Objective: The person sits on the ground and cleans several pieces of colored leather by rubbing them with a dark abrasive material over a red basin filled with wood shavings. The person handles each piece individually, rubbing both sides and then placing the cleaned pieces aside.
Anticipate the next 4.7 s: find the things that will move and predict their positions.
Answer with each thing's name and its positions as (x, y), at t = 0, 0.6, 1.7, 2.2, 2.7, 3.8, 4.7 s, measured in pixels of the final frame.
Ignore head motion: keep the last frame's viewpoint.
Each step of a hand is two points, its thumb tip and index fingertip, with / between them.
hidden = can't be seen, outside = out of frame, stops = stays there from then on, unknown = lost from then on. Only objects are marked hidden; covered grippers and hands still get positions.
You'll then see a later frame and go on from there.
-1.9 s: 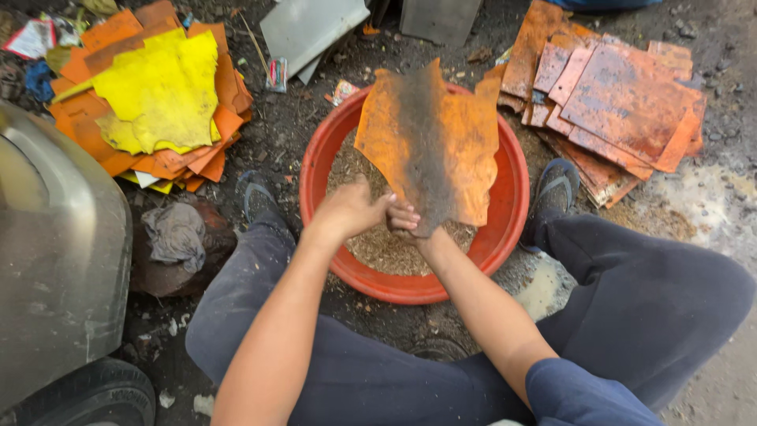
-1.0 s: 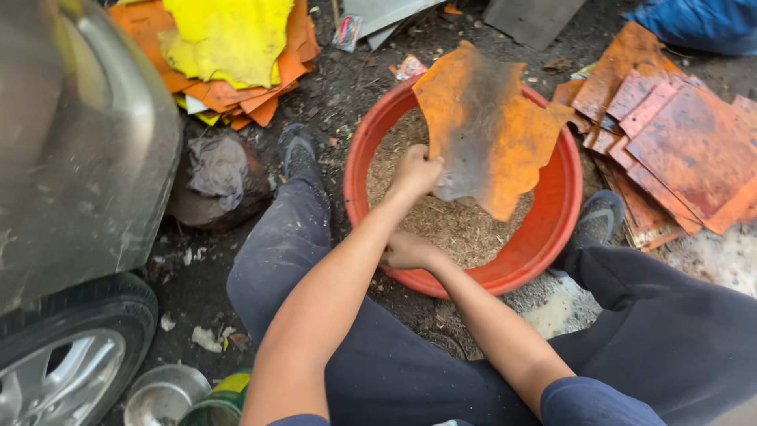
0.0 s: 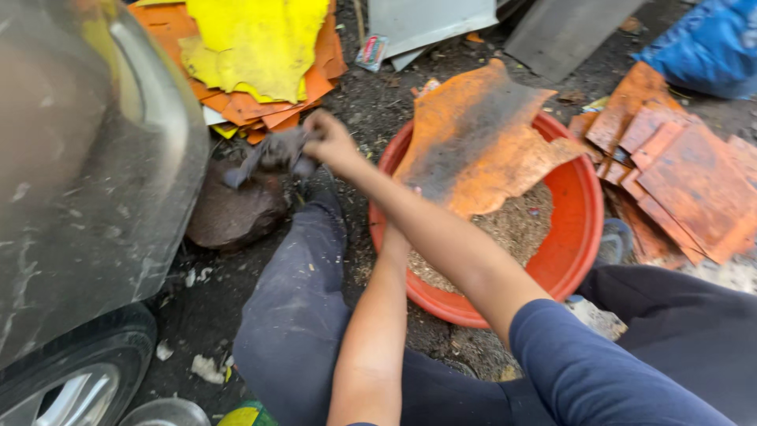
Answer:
large irregular orange sheet with dark stripe and grey back: (479, 142) (583, 109) (538, 188) (509, 174) (480, 149) (509, 132) (518, 156)
crumpled grey rag: (278, 154) (528, 139) (560, 62) (508, 100) (496, 153) (490, 168) (506, 108)
left hand: (413, 193)/(410, 183) (500, 163)/(499, 143) (487, 221)/(488, 206) (448, 202)/(441, 182) (435, 195)/(424, 176) (431, 187)/(424, 173) (420, 192)/(419, 176)
right hand: (304, 149)/(304, 131) (527, 169)/(548, 130) (559, 62)/(575, 47) (509, 101)/(520, 85) (492, 162)/(503, 146) (493, 186)/(508, 166) (520, 131)/(533, 108)

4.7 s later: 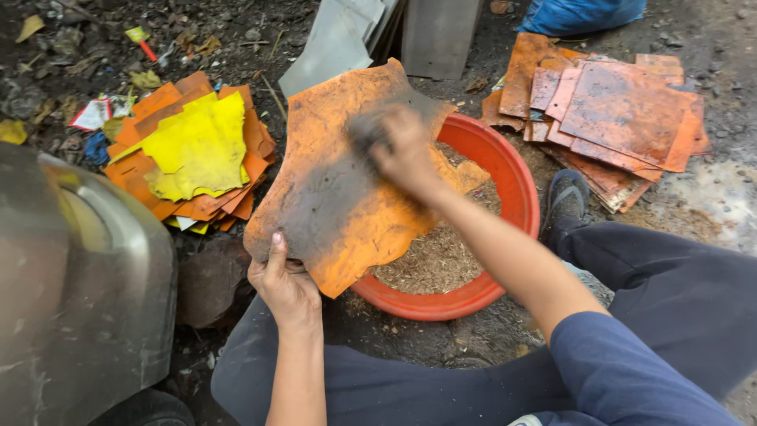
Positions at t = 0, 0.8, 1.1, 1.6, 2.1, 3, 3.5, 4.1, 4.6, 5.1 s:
large irregular orange sheet with dark stripe and grey back: (352, 178) (367, 186) (371, 169) (371, 127) (391, 114) (435, 74) (348, 96) (358, 111) (367, 91) (350, 111)
crumpled grey rag: (369, 136) (454, 98) (395, 96) (454, 98) (414, 195) (510, 132) (443, 115) (482, 126) (372, 147) (467, 86)
left hand: (275, 238)/(274, 225) (288, 235)/(285, 220) (314, 188)/(314, 178) (307, 128)/(312, 132) (371, 97)/(356, 67) (337, 167)/(348, 143) (333, 177)/(329, 147) (305, 189)/(314, 168) (310, 185)/(318, 166) (306, 182)/(302, 167)
right hand: (384, 150)/(382, 129) (453, 94)/(463, 79) (411, 103)/(415, 84) (451, 105)/(447, 69) (404, 220)/(406, 149) (526, 78)/(512, 65) (450, 100)/(451, 74) (487, 100)/(491, 86) (383, 162)/(380, 126) (478, 71)/(474, 59)

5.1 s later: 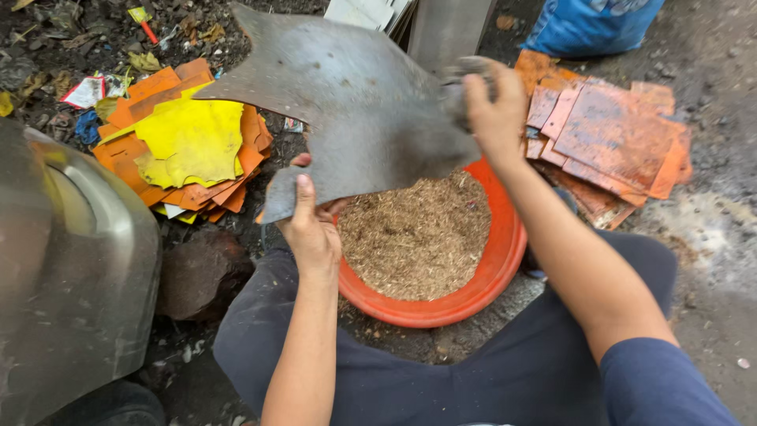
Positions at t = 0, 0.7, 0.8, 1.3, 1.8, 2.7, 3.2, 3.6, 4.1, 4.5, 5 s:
large irregular orange sheet with dark stripe and grey back: (349, 112) (354, 110) (357, 126) (353, 141) (384, 196) (366, 162) (354, 149) (326, 137) (283, 111) (363, 127) (345, 142)
crumpled grey rag: (461, 95) (478, 83) (449, 65) (411, 79) (380, 118) (479, 86) (409, 140) (399, 130) (433, 177) (356, 166) (381, 124)
left hand: (304, 178)/(300, 163) (292, 184)/(293, 172) (295, 182)/(302, 174) (289, 198)/(300, 188) (345, 196)/(353, 191) (314, 203)/(324, 198) (280, 191)/(297, 186) (240, 170)/(262, 161) (157, 156)/(197, 140) (246, 155)/(274, 151) (250, 164)/(278, 162)
right hand: (472, 82)/(468, 70) (470, 55)/(473, 46) (453, 65)/(455, 54) (408, 77)/(421, 72) (386, 124)/(392, 107) (474, 66)/(496, 68) (401, 134)/(412, 117) (395, 129)/(396, 110) (427, 166)/(432, 152) (363, 185)/(360, 161) (381, 141)/(391, 123)

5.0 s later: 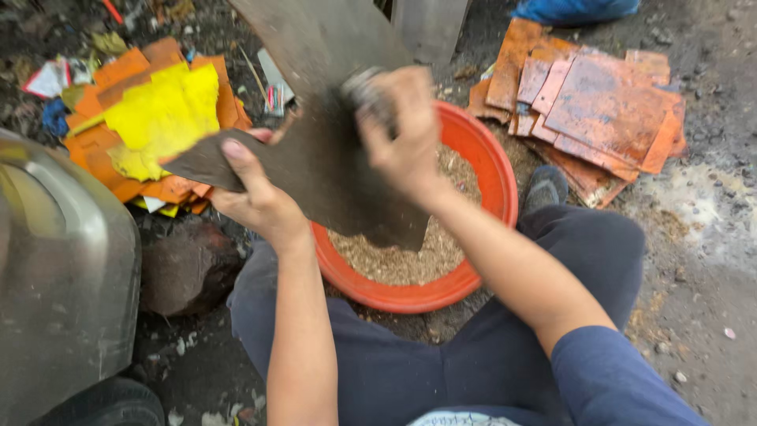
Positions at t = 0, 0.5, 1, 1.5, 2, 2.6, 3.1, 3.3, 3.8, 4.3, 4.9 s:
large irregular orange sheet with dark stripe and grey back: (331, 118) (320, 113) (378, 151) (385, 148) (339, 126) (281, 105) (266, 88) (264, 89) (129, 45) (185, 138) (185, 138)
crumpled grey rag: (369, 97) (462, 68) (377, 58) (404, 47) (389, 96) (452, 145) (391, 165) (433, 166) (453, 174) (438, 180) (250, 200)
left hand: (229, 145)/(260, 141) (184, 143)/(218, 135) (301, 152)/(321, 150) (301, 150)/(321, 146) (261, 136)/(287, 134) (156, 159)/(190, 139) (122, 148)/(150, 127) (87, 78)/(133, 78) (140, 80)/(135, 45) (253, 197)/(237, 184) (246, 215)/(227, 186)
right hand: (370, 116)/(380, 96) (455, 49)/(459, 49) (368, 62)/(369, 37) (406, 56)/(413, 50) (394, 100)/(396, 80) (456, 130)/(458, 128) (391, 172)/(401, 161) (430, 153)/(434, 151) (450, 183)/(462, 167) (426, 171)/(434, 159) (414, 206)/(411, 189)

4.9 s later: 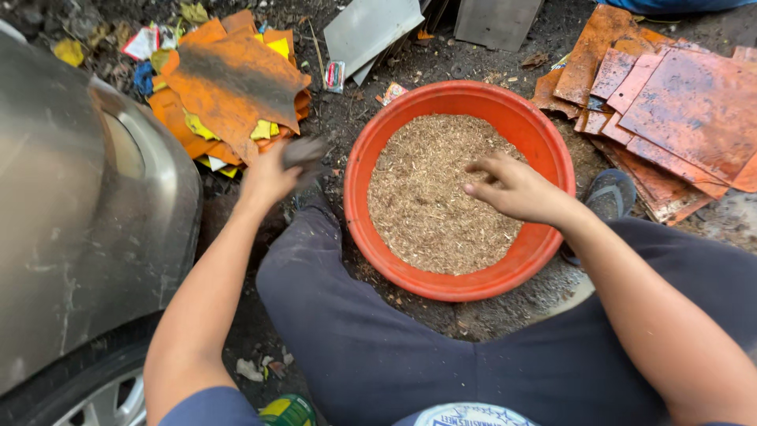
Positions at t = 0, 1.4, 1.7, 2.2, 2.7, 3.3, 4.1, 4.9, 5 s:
crumpled grey rag: (305, 157) (231, 203) stops
square glossy stained orange sheet: (695, 115) (695, 115) (695, 115) (708, 104) (675, 120) (669, 122) (700, 98) (455, 182) (445, 190)
left hand: (298, 172)/(285, 140) (442, 206)/(449, 176) (424, 220)/(430, 190) (430, 220)/(437, 194) (494, 192)/(509, 167) (499, 164)/(514, 133) (487, 161)/(498, 142) (404, 161)/(389, 141) (397, 170)/(383, 149)
right hand: (467, 188)/(467, 171) (730, 159)/(727, 158) (738, 152)/(752, 159) (710, 154)/(748, 164) (665, 158)/(695, 183) (657, 166)/(667, 176) (691, 143)/(698, 141) (520, 199)/(510, 193) (512, 204)/(502, 198)

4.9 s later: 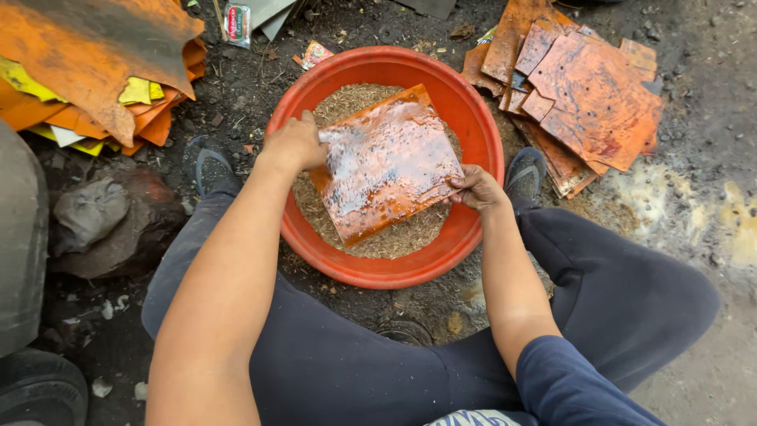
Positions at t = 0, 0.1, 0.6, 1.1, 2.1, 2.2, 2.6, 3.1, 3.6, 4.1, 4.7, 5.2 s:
square glossy stained orange sheet: (386, 166) (373, 174) (355, 165) (344, 160) (349, 117) (343, 130) (347, 144) (342, 139) (357, 106) (352, 108) (342, 110) (339, 108)
left hand: (327, 149)/(305, 122) (319, 160)/(299, 132) (320, 165)/(315, 138) (329, 182)/(327, 171) (336, 176)/(333, 154) (336, 180)/(333, 151) (333, 168)/(331, 153) (325, 174)/(324, 157) (338, 176)/(334, 139) (332, 177)/(332, 133) (323, 177)/(322, 142) (324, 173)/(317, 148)
right hand: (452, 180)/(442, 173) (443, 184)/(434, 177) (383, 250)/(405, 225) (388, 146)/(399, 116) (354, 227)/(347, 206) (385, 200)/(392, 171) (385, 250)/(408, 217) (408, 148)/(419, 127) (370, 212)/(359, 194) (335, 236)/(331, 217) (331, 184)/(330, 163) (369, 125)/(383, 104)

